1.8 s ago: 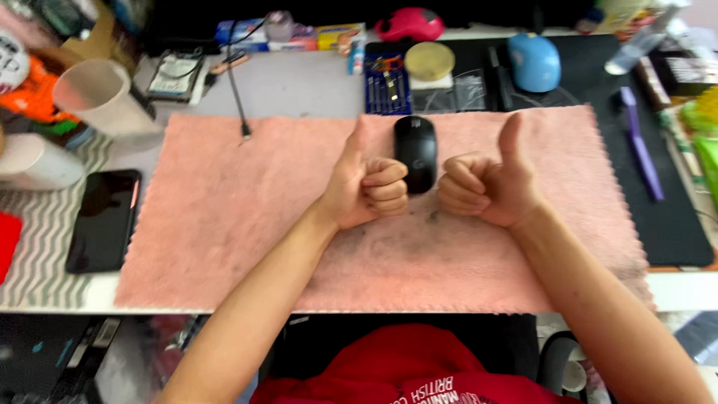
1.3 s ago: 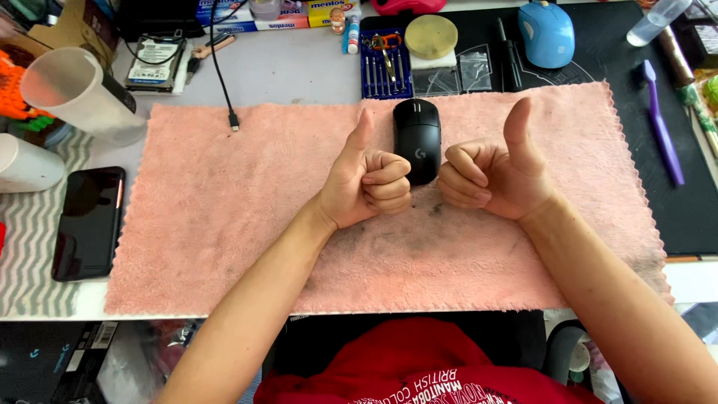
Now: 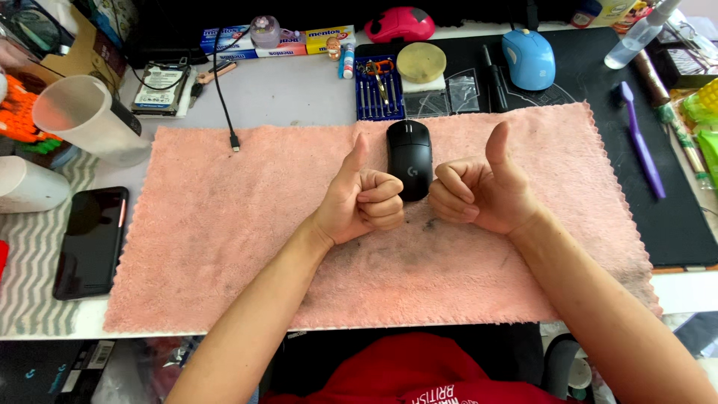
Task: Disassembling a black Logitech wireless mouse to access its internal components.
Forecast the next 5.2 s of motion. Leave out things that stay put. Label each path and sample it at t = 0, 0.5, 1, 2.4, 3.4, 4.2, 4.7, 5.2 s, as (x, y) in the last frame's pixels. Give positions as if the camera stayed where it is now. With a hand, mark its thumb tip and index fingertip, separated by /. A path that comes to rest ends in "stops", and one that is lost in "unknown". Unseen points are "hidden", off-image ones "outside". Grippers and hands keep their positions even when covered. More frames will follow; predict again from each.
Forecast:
black Logitech wireless mouse: (409, 159) (409, 159) (409, 159) (405, 147) (409, 129) (442, 109) (434, 109) (456, 113)
left hand: (357, 136)/(361, 195) (358, 136)/(363, 195) (354, 125)/(394, 114) (442, 173)/(385, 111) (380, 131)/(395, 101) (427, 139)/(408, 88) (386, 104)/(405, 109) (423, 129)/(435, 128)
right hand: (516, 125)/(471, 197) (515, 124)/(472, 197) (510, 113)/(448, 95) (470, 99)/(465, 134) (475, 98)/(470, 129) (442, 150)/(442, 105) (447, 142)/(457, 81) (497, 101)/(477, 81)

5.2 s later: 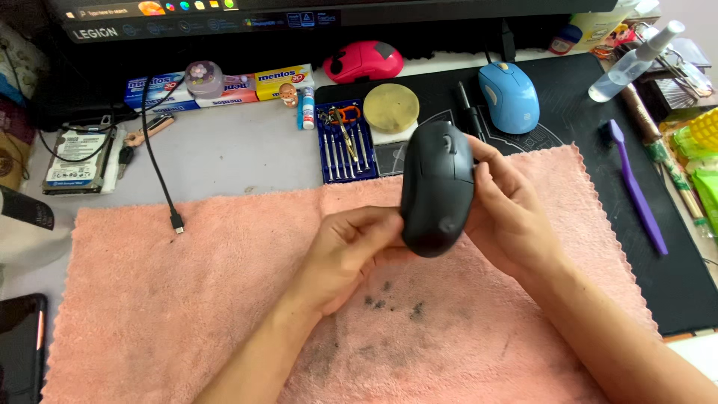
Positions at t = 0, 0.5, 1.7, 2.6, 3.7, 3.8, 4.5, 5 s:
black Logitech wireless mouse: (436, 189) (427, 185) (413, 191) (393, 181) (400, 191) stops
left hand: (399, 218)/(414, 211) (390, 213)/(403, 189) (381, 203)/(387, 178) (357, 191)/(356, 159) (380, 208)/(368, 168) (380, 208)/(365, 168) (391, 216)/(366, 165) (392, 217)/(367, 165)
right hand: (482, 171)/(457, 141) (471, 174)/(465, 182) (446, 186)/(434, 165) (437, 208)/(428, 172) (439, 217)/(416, 174) (440, 216)/(415, 174) (444, 223)/(421, 179) (447, 230)/(421, 177)

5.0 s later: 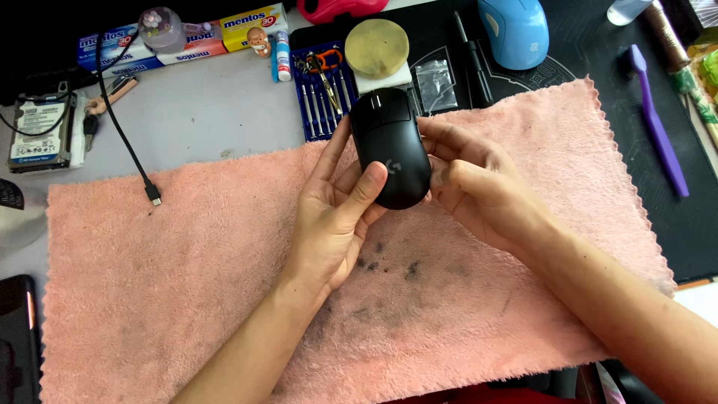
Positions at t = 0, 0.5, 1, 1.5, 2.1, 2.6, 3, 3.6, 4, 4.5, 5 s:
black Logitech wireless mouse: (390, 148) (380, 134) (379, 138) (388, 142) (401, 147) (405, 151) (404, 150) (396, 143) (399, 144) (405, 146) (358, 160)
left hand: (378, 172)/(350, 115) (348, 161)/(343, 108) (369, 178)/(330, 104) (386, 196)/(340, 104) (399, 204)/(356, 108) (407, 212)/(365, 111) (407, 210)/(362, 108) (388, 188)/(356, 106) (393, 195)/(359, 105) (402, 200)/(362, 108) (324, 171)/(352, 130)
right hand: (443, 184)/(413, 126) (455, 140)/(444, 147) (438, 143)/(431, 151) (422, 191)/(397, 145) (439, 161)/(423, 159) (446, 170)/(435, 164) (441, 170)/(434, 163) (447, 163)/(416, 150) (436, 165)/(425, 160) (432, 166)/(424, 161) (438, 151)/(417, 161)

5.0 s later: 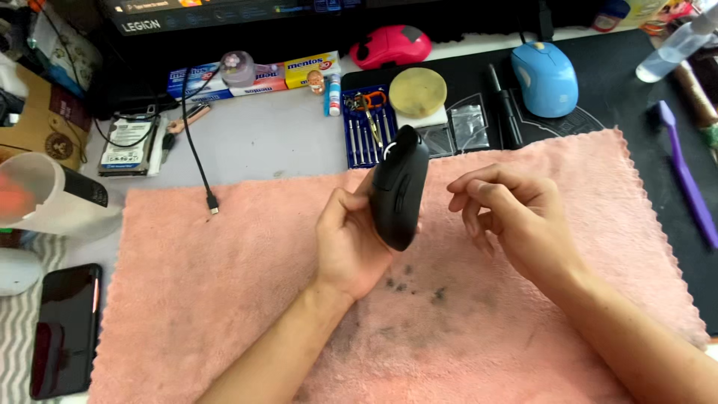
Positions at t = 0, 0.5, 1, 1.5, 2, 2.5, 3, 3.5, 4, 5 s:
black Logitech wireless mouse: (398, 189) (368, 198) (398, 229) (401, 233) (405, 227) (407, 228) (407, 229) (407, 229) (407, 226) (407, 201)
small silver precision screwdriver: (366, 143) (366, 143) (366, 143) (366, 143) (366, 143) (366, 143) (366, 143) (368, 146) (355, 132) (553, 134)
slim gold metal tool: (374, 129) (374, 129) (374, 129) (374, 112) (388, 89) hidden hidden hidden hidden (406, 90)
left hand: (368, 195)/(395, 162) (335, 171)/(383, 148) (360, 174)/(431, 195) (367, 174)/(432, 201) (369, 173)/(433, 192) (372, 174)/(435, 196) (379, 173)/(433, 199) (377, 174)/(433, 198) (378, 178)/(434, 188) (372, 172)/(425, 167)
right hand: (472, 186)/(452, 193) (460, 188)/(442, 189) (377, 122)/(386, 114) (375, 114)/(385, 109) (390, 90)/(391, 90) (371, 124)/(373, 121) (371, 121)/(375, 127) (368, 126)/(370, 128) (339, 105)/(366, 127) (516, 118)/(535, 131)

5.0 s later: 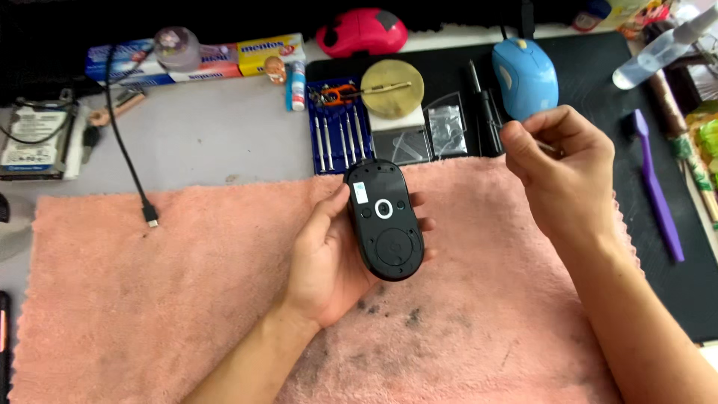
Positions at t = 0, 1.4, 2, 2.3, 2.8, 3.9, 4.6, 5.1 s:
small silver precision screwdriver: (543, 146) (456, 216) (448, 213) (446, 216) (445, 216) (450, 202) (431, 233) (424, 232)
left hand: (345, 185)/(405, 178) (359, 188)/(414, 185) (351, 188)/(420, 193) (349, 192)/(420, 200) (348, 191)/(421, 199) (348, 191)/(419, 195) (354, 194)/(415, 192) (356, 196)/(415, 196)
right hand: (505, 126)/(525, 142) (431, 228)/(438, 218) (440, 212)/(453, 191) (444, 210)/(458, 192) (440, 216)/(446, 188) (460, 207)/(470, 147) (426, 247)/(437, 220) (426, 246)/(432, 219)

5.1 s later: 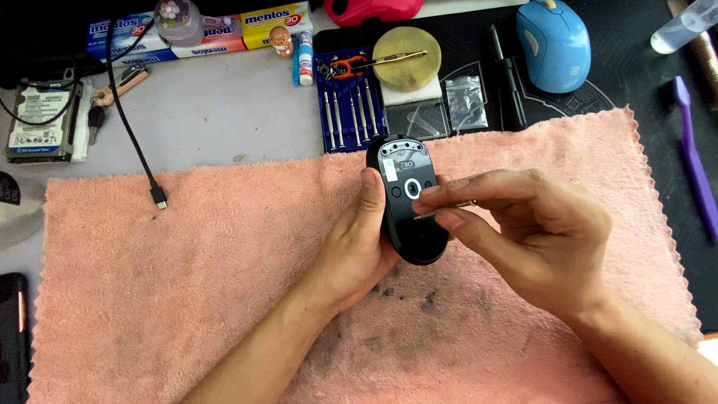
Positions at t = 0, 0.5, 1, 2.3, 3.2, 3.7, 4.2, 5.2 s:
black Logitech wireless mouse: (408, 200) (408, 200) (406, 198) (408, 201) (405, 199) (406, 197) (397, 194) (391, 189)
small silver precision screwdriver: (444, 210) (445, 211) (427, 216) (419, 217) (410, 216) (426, 211) (470, 214) (446, 222)
left hand: (370, 173)/(433, 174) (370, 174)/(433, 174) (368, 172)/(424, 172) (371, 173)/(417, 167) (364, 173)/(424, 170) (367, 169)/(417, 166) (348, 159)/(422, 155) (338, 164)/(415, 159)
right hand: (446, 225)/(453, 196) (438, 221)/(453, 189) (427, 218)/(432, 192) (420, 226)/(428, 186) (411, 238)/(421, 191) (435, 211)/(426, 175) (461, 232)/(485, 190) (433, 237)/(459, 207)

